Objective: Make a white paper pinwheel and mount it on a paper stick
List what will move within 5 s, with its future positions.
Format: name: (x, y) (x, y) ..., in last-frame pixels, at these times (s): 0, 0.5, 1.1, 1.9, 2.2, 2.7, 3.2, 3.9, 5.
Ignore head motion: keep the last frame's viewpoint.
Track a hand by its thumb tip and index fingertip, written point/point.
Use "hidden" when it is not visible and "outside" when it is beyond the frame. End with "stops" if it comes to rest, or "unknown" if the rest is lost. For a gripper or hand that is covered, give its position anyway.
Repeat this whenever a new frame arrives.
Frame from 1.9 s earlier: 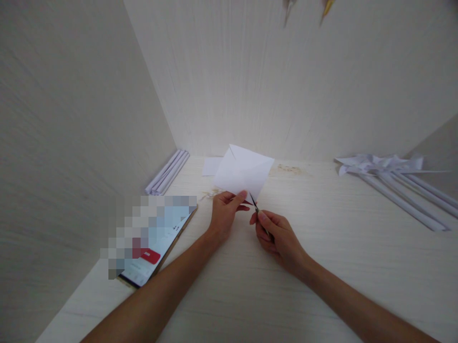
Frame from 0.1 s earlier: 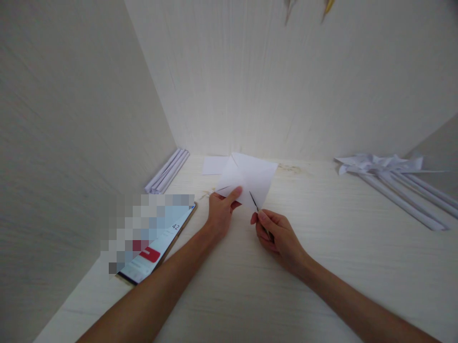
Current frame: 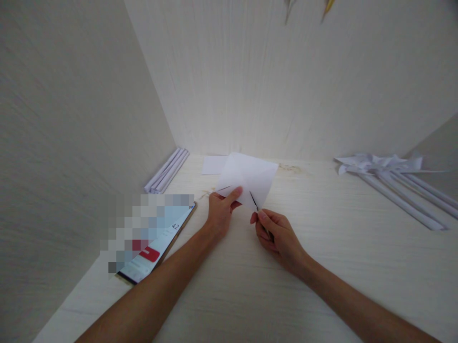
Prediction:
creased white paper square: (246, 180) (249, 181) (250, 183) (251, 184) (240, 182) (249, 185) (255, 190) (244, 188) (251, 188)
metal thread snips: (260, 214) (262, 215) (262, 215) (263, 217) (260, 214) (288, 209) (288, 203) stops
left hand: (244, 187)/(241, 185) (246, 189)/(244, 186) (248, 191)/(244, 186) (249, 193)/(246, 187) (241, 187)/(238, 183) (246, 191)/(243, 190) (269, 199)/(263, 195) (257, 193)/(253, 196) (265, 198)/(260, 196)
right hand: (257, 210)/(254, 223) (257, 209)/(254, 222) (257, 210)/(255, 221) (257, 210)/(256, 223) (257, 211)/(254, 223) (267, 206)/(269, 212) (270, 204)/(274, 215) (263, 209)/(265, 209) (267, 202)/(273, 214)

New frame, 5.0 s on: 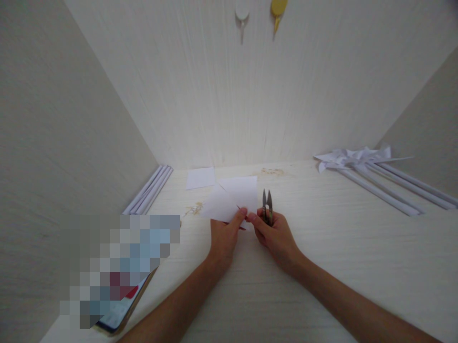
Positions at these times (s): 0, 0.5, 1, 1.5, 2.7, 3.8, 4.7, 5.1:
creased white paper square: (232, 200) (232, 200) (222, 199) (211, 198) (212, 199) (227, 197) (243, 205) (233, 199)
metal thread snips: (268, 211) (268, 211) (265, 211) (251, 239) (253, 236) (264, 218) (293, 206) (266, 212)
left hand: (246, 208)/(242, 207) (247, 208)/(243, 210) (238, 204)/(236, 206) (227, 200)/(229, 204) (229, 200)/(232, 206) (243, 204)/(238, 205) (253, 213)/(251, 218) (243, 206)/(239, 204)
right hand: (247, 212)/(256, 224) (248, 214)/(257, 221) (249, 215)/(249, 222) (240, 223)/(242, 240) (240, 222)/(246, 239) (242, 222)/(245, 222) (272, 200)/(279, 208) (248, 214)/(253, 221)

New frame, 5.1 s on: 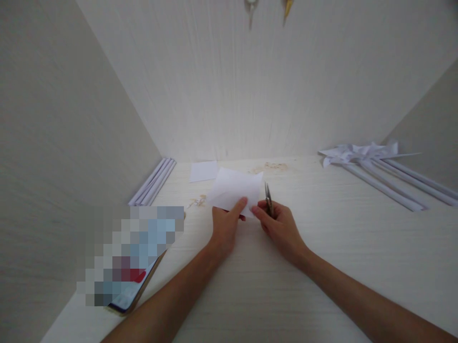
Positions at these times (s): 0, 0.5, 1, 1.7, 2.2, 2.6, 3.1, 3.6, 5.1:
creased white paper square: (237, 191) (230, 189) (230, 186) (234, 186) (236, 188) (226, 195) (216, 193) (217, 193) (242, 188)
metal thread snips: (270, 204) (263, 209) (269, 204) (271, 203) (269, 204) (266, 202) (254, 225) (256, 226) (282, 199)
left hand: (247, 197)/(243, 196) (246, 197)/(239, 198) (247, 196)/(240, 195) (250, 199)/(243, 196) (251, 199)/(245, 195) (244, 196)/(243, 201) (232, 191)/(233, 193) (235, 192)/(234, 194) (239, 194)/(237, 195)
right hand: (252, 205)/(257, 212) (249, 212)/(253, 219) (250, 210)/(251, 213) (251, 206)/(254, 214) (250, 206)/(255, 214) (258, 199)/(254, 210) (244, 213)/(247, 227) (243, 214)/(251, 228) (263, 200)/(269, 204)

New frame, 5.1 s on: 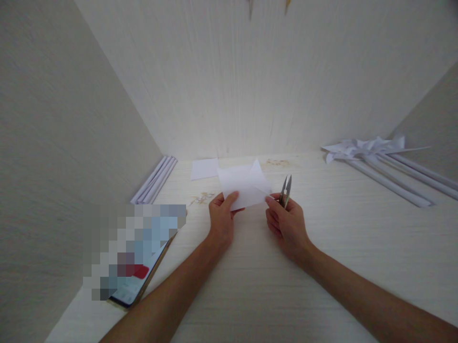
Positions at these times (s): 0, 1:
creased white paper square: (243, 185) (233, 183)
metal thread snips: (284, 196) (266, 203)
right hand: (264, 197)/(271, 201) (248, 208)/(257, 217)

